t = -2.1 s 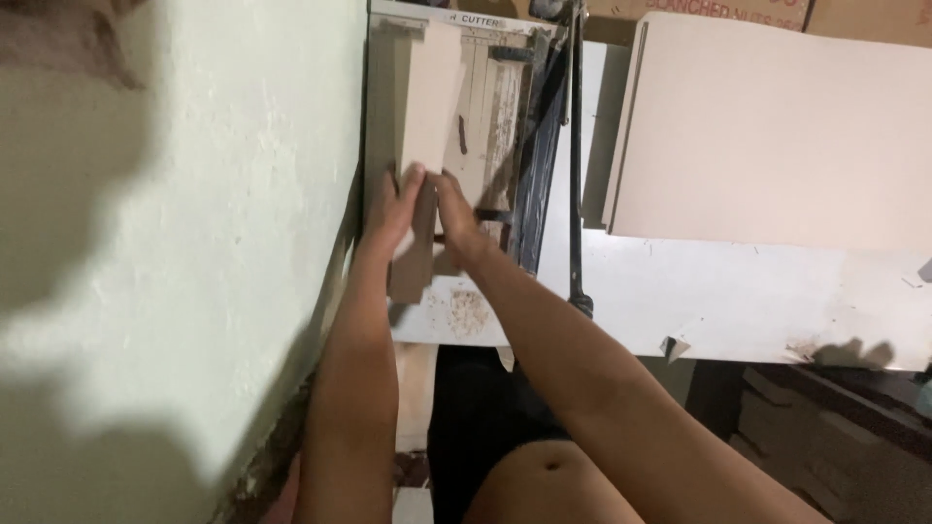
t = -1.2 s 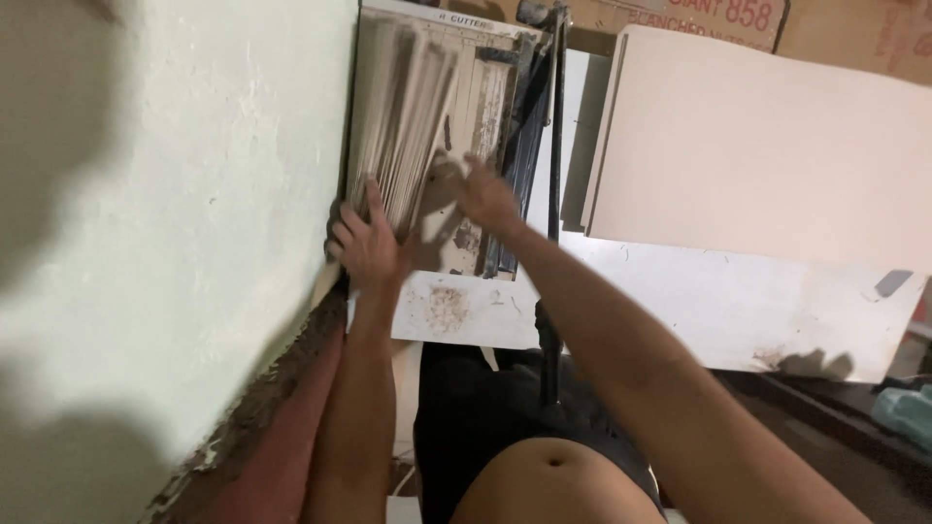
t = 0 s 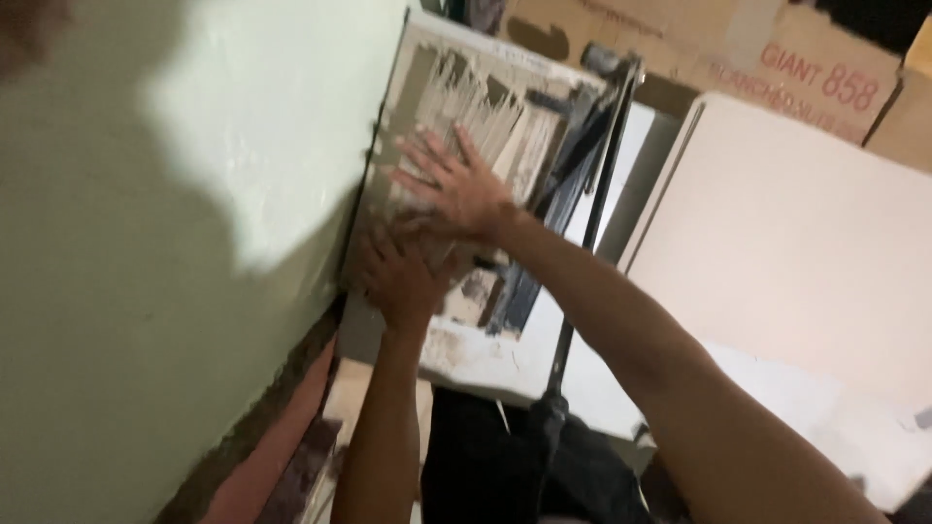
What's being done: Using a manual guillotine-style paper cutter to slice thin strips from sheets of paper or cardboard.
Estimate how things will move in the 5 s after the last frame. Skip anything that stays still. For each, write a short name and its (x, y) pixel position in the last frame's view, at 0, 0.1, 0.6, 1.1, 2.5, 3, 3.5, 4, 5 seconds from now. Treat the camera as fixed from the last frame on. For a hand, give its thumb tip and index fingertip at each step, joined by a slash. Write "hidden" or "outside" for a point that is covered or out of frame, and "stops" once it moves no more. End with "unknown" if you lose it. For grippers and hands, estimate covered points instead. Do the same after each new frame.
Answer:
stack of cardboard strips: (440, 175) (437, 176) (432, 189) (453, 218) (434, 269) (447, 211) (435, 198) (432, 198) (451, 166)
left hand: (466, 255)/(398, 222) (463, 254)/(394, 217) (462, 269)/(393, 210) (437, 314)/(397, 213) (471, 257)/(441, 219) (475, 264)/(400, 206) (446, 254)/(413, 210) (474, 248)/(420, 194) (463, 269)/(377, 180)
right hand: (398, 235)/(374, 172) (403, 232)/(379, 173) (471, 180)/(524, 113) (411, 358)/(408, 241) (395, 361)/(367, 248) (483, 221)/(504, 123) (498, 231)/(439, 159) (497, 217)/(449, 147) (498, 265)/(547, 55)

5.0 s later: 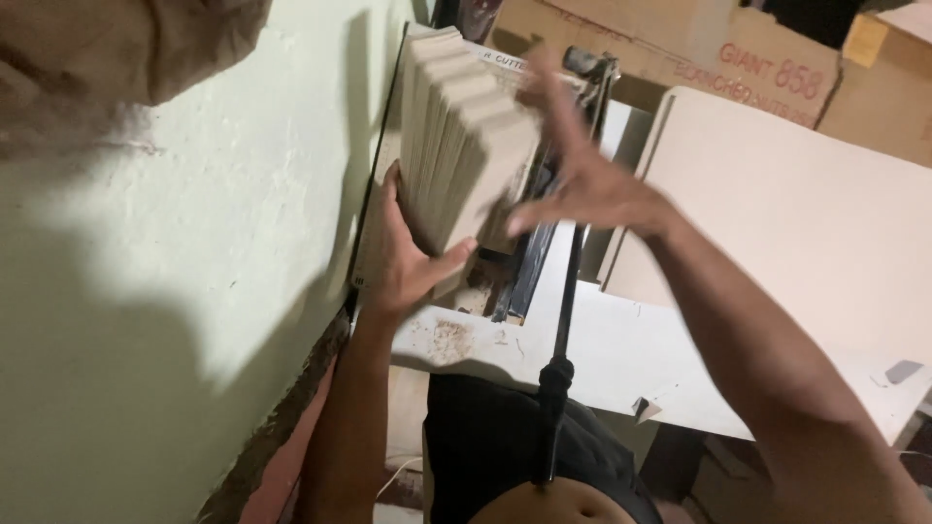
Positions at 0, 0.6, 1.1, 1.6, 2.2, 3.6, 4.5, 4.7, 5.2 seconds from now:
stack of cardboard strips: (459, 153) (456, 223) (448, 186) (510, 172) (737, 39) outside outside outside outside
left hand: (475, 245)/(392, 170) (489, 248)/(420, 176) (455, 250)/(392, 212) (539, 252)/(451, 203) (587, 92)/(554, 67) (503, 151)/(485, 120) (500, 156)/(489, 118) (501, 154)/(488, 119) (511, 145)/(491, 115)
right hand: (513, 228)/(546, 47) (463, 270)/(451, 183) (599, 232)/(652, 114) (552, 298)/(572, 229) (712, 122)/(694, 103) outside outside outside (719, 82)/(729, 61)

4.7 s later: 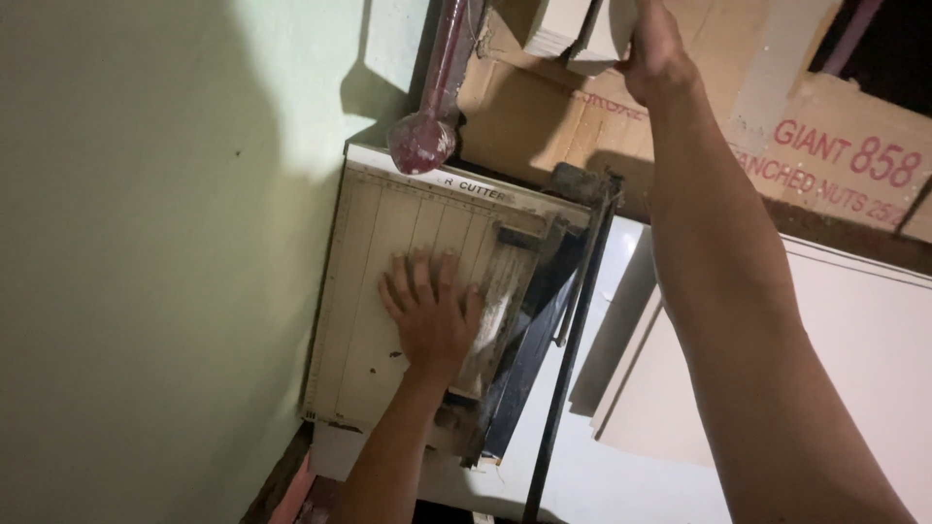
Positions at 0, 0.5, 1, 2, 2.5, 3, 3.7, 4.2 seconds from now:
stack of cardboard strips: (604, 32) (608, 75) stops
large beige cardboard sheet: (837, 364) (837, 364) (837, 364) (837, 364) (837, 364) (866, 367) (896, 400) outside
left hand: (470, 284)/(450, 253) (473, 293)/(447, 261) (477, 343)/(462, 310) (701, 437)/(640, 373) (662, 415)/(603, 379) (640, 406)/(594, 370) (649, 420)/(612, 390) (685, 443)/(658, 437)
right hand: outside (748, 265)/(770, 218) outside outside/(677, 501) outside/(681, 499) outside/(683, 498) outside/(719, 512) outside/(717, 504)

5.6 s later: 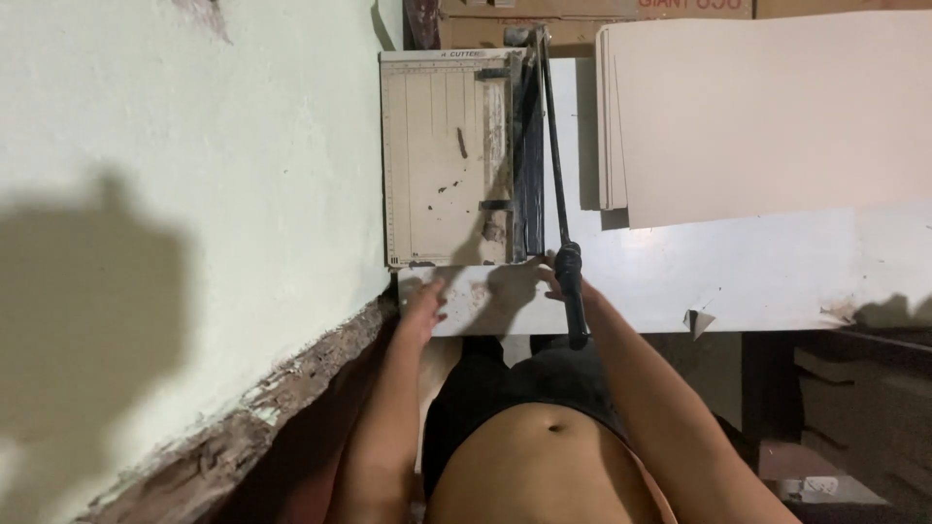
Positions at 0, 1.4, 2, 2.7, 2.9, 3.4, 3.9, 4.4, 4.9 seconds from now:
large beige cardboard sheet: (786, 116) (871, 126) (823, 173) (774, 143) (763, 135) (746, 150) (747, 139) (753, 115) (753, 115)
left hand: (445, 279)/(421, 284) (478, 241)/(446, 252) (515, 249)/(495, 229) (538, 204)/(522, 161) (537, 197)/(527, 151) (541, 203)/(538, 149) (539, 218)/(539, 155) stops
right hand: (546, 275)/(554, 255) (726, 209)/(720, 228) (657, 273)/(661, 286) (596, 231)/(587, 248) (595, 224)/(585, 240) (593, 234)/(584, 252) (593, 219)/(583, 236) (586, 229)/(586, 234) (549, 288)/(570, 256)

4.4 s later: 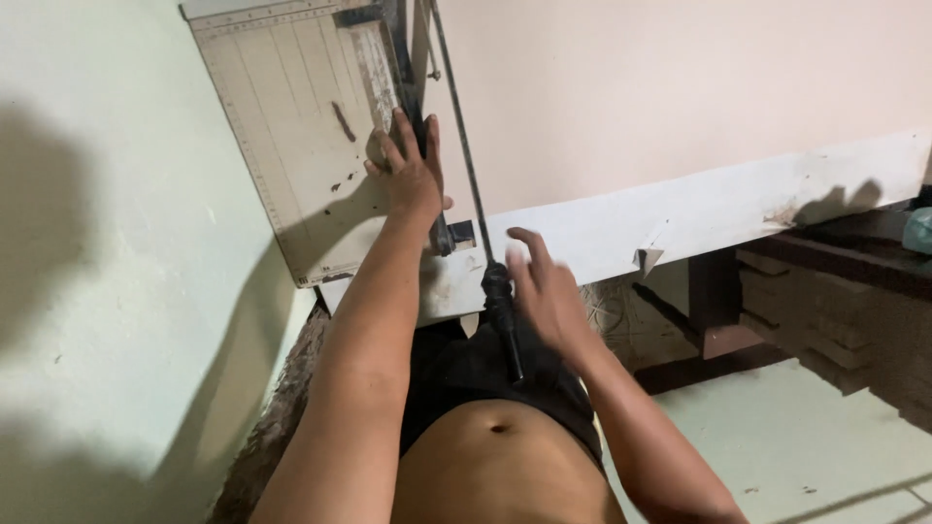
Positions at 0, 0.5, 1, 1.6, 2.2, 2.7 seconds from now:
black paper cutter blade arm: (473, 189) (460, 163) (477, 178) (477, 178) (478, 184) (468, 167)
single thin cardboard strip: hidden (432, 111) (443, 126) (335, 114) stops
left hand: (446, 205)/(428, 121) (444, 202)/(430, 118) (459, 214)/(455, 216) (423, 193)/(422, 143) (450, 198)/(433, 118) (450, 199)/(442, 126)
right hand: (500, 252)/(504, 238) (476, 297)/(494, 251) (538, 264)/(534, 235) (558, 213)/(562, 215) (500, 287)/(529, 221) (487, 329)/(524, 257)

